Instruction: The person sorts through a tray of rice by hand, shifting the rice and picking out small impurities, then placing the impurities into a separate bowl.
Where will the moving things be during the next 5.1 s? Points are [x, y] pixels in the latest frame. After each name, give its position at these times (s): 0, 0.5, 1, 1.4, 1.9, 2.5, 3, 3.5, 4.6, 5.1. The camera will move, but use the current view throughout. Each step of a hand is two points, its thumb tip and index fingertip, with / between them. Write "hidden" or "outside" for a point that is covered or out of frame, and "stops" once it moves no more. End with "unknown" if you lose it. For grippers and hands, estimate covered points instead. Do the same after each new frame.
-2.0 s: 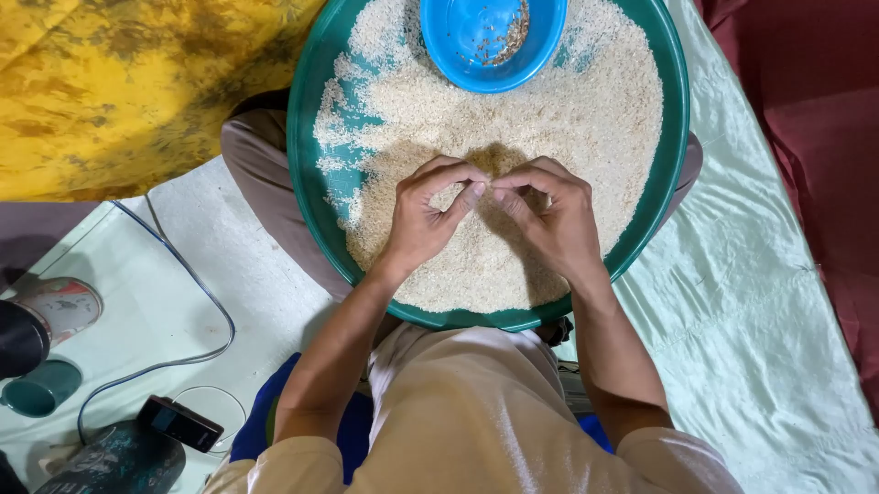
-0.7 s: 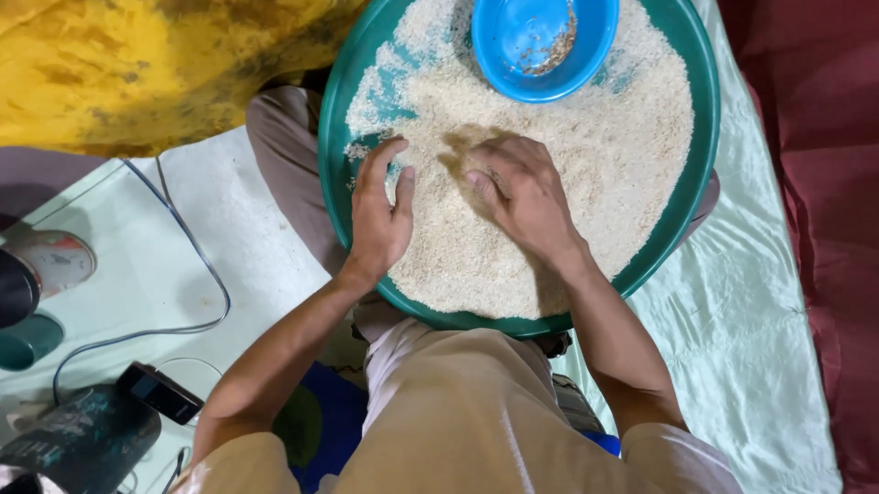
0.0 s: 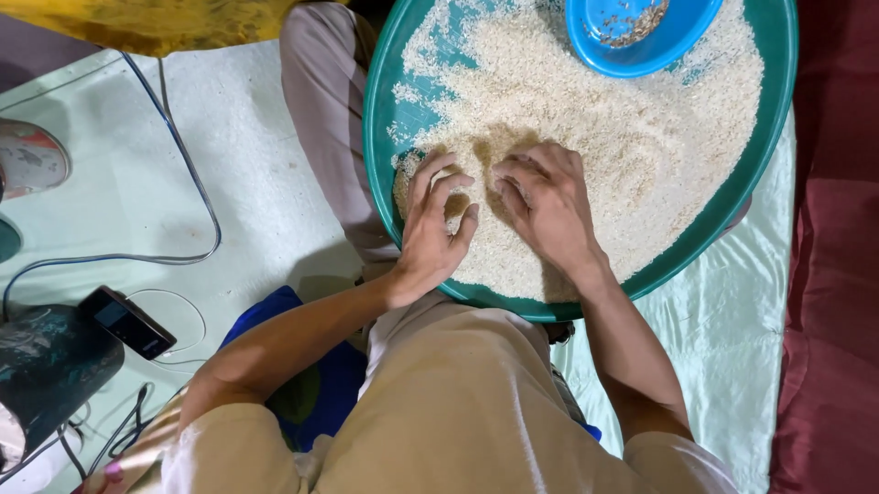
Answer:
left hand: [475, 207]/[474, 181] [477, 203]/[481, 188] [477, 203]/[484, 191] [478, 205]/[482, 191] [474, 205]/[471, 164] [454, 184]/[474, 162] [456, 176]/[479, 165] [463, 172]/[484, 168] [465, 179]/[483, 177] [477, 181]/[487, 163]
right hand: [501, 182]/[494, 173] [490, 190]/[490, 188] [491, 185]/[489, 190] [496, 188]/[489, 188] [512, 195]/[502, 178] [511, 196]/[498, 171] [492, 196]/[488, 191] [493, 196]/[488, 193] [516, 193]/[506, 192] [522, 203]/[510, 204]

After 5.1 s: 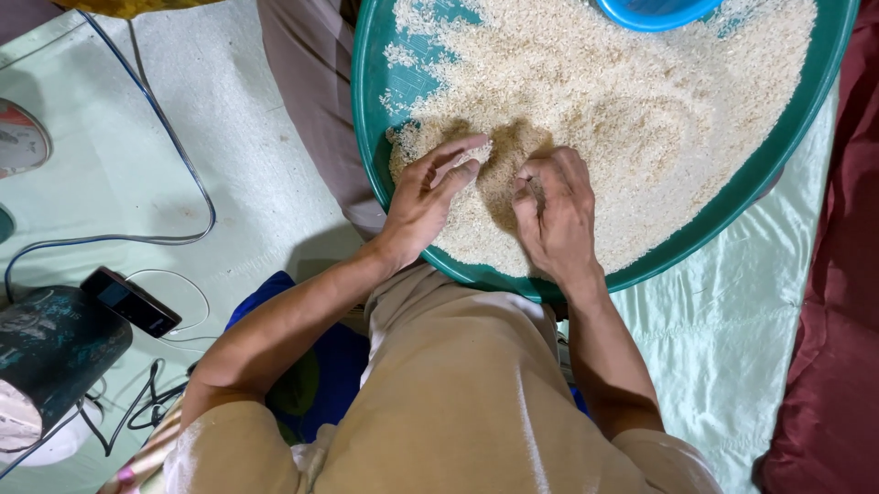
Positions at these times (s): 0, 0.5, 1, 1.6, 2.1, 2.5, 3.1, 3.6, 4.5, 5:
left hand: [479, 163]/[491, 141] [474, 217]/[477, 214] [473, 213]/[475, 218] [478, 201]/[476, 205] [495, 195]/[499, 185] [511, 201]/[511, 187] [513, 207]/[517, 205] [523, 207]/[522, 208] [559, 172]/[563, 170] [651, 46]/[661, 26]
right hand: [529, 186]/[516, 185] [540, 190]/[529, 191] [532, 190]/[525, 191] [533, 189]/[527, 193] [545, 196]/[535, 199] [551, 203]/[544, 203] [545, 208]/[540, 207] [545, 207]/[540, 206] [582, 186]/[573, 187] [693, 45]/[681, 49]

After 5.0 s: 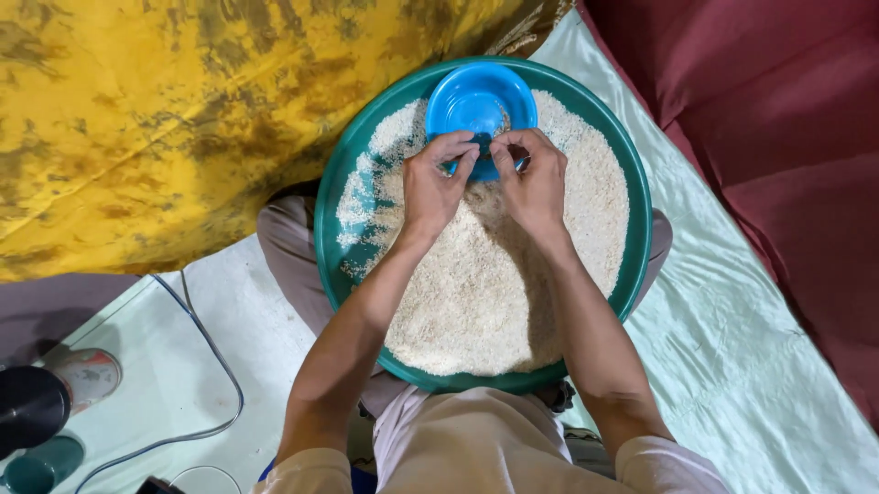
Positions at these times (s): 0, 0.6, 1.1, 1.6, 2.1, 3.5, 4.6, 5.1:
white rice grains: [483, 247] [478, 190] [473, 201] [471, 196] [466, 199] [488, 200] stops
left hand: [473, 151]/[474, 138] [375, 267]/[332, 230] [394, 298]/[358, 254] [425, 288]/[394, 237] [391, 271]/[341, 232] [395, 240]/[452, 239] [424, 223]/[418, 207] [421, 223]/[416, 208]
right hand: [498, 143]/[495, 147] [393, 278]/[398, 251] [396, 294]/[383, 270] [427, 273]/[415, 253] [394, 249]/[386, 214] [415, 269]/[415, 255] [447, 207]/[446, 203] [449, 209]/[446, 207]

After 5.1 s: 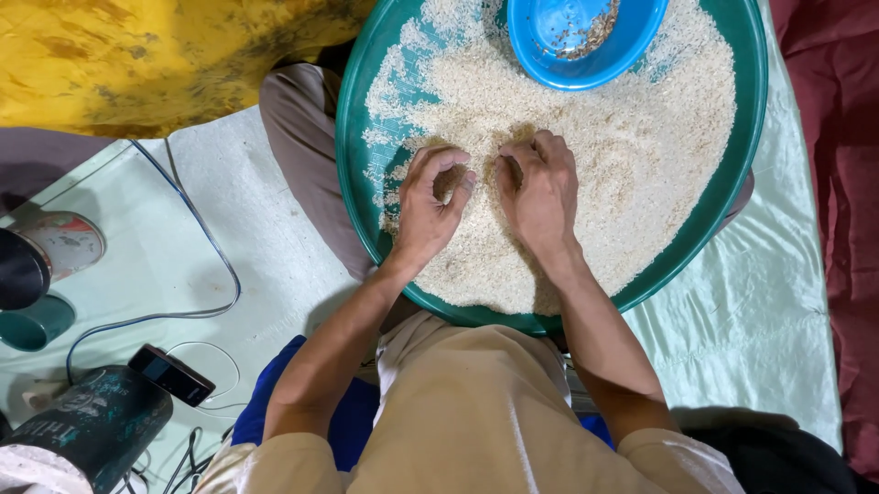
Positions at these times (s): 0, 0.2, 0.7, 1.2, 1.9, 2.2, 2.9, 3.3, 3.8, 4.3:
white rice grains: [558, 156] [557, 156] [541, 162] [541, 162] [541, 162] [544, 159] stops
left hand: [473, 172]/[469, 154] [472, 171]/[468, 155] [463, 185]/[463, 166] [455, 205]/[458, 188] [432, 190]/[435, 177] [466, 228]/[468, 220] [467, 227]/[469, 219] [471, 221]/[472, 216] [471, 212]/[476, 208] [475, 216]/[478, 209]
right hand: [504, 160]/[501, 157] [505, 158]/[501, 158] [490, 182]/[485, 180] [472, 201]/[464, 192] [496, 177]/[483, 167] [502, 200]/[477, 179] [496, 207]/[481, 190] [508, 214]/[497, 199] [512, 223]/[504, 211] [495, 225]/[489, 214]

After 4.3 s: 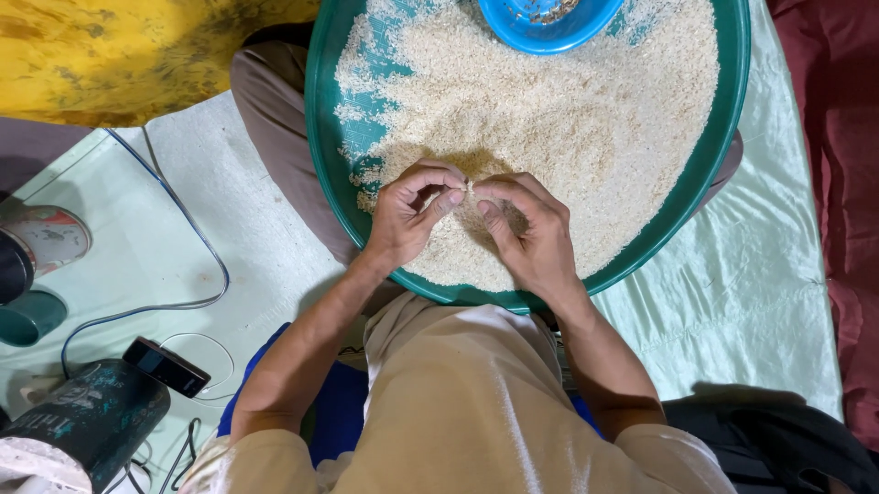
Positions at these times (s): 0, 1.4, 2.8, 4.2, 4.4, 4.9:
left hand: [463, 194]/[466, 187] [571, 97]/[590, 97] [432, 171]/[403, 130] [348, 141]/[383, 114] [356, 138]/[395, 116] [378, 141]/[405, 129]
right hand: [483, 202]/[476, 192] [586, 101]/[581, 99] [448, 189]/[460, 138] [435, 184]/[436, 158] [429, 176]/[427, 157] [424, 172]/[427, 159]

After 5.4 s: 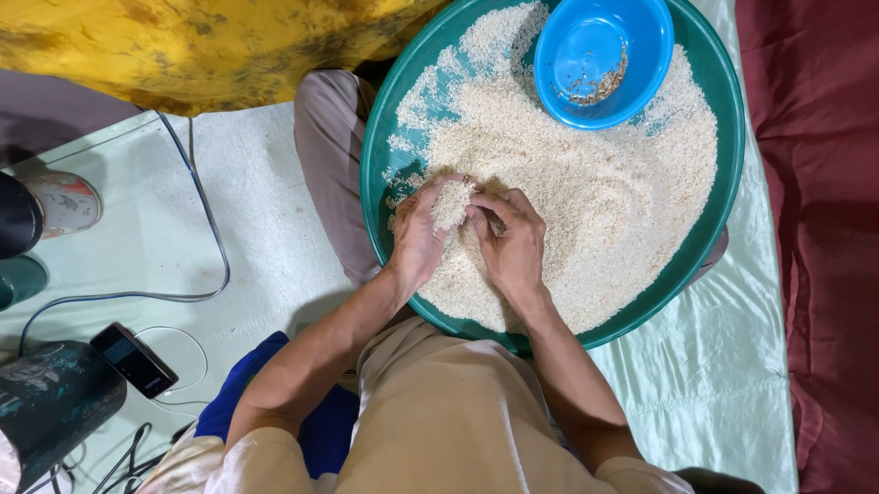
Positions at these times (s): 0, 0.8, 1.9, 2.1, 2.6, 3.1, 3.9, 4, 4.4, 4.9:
left hand: [440, 177]/[461, 174] [446, 179]/[464, 177] [450, 181]/[463, 177] [450, 182]/[463, 178] [442, 183]/[456, 179] [447, 175]/[456, 174] [448, 178]/[455, 174] [450, 180]/[455, 176] [454, 179]/[459, 175] [464, 186]/[471, 180]
right hand: [468, 209]/[471, 202] [470, 207]/[472, 205] [480, 211]/[477, 207] [477, 213]/[476, 205] [481, 214]/[476, 207] [462, 221]/[466, 217] [463, 216]/[465, 215] [463, 217]/[465, 214] [461, 218]/[465, 214] [471, 218]/[470, 221]

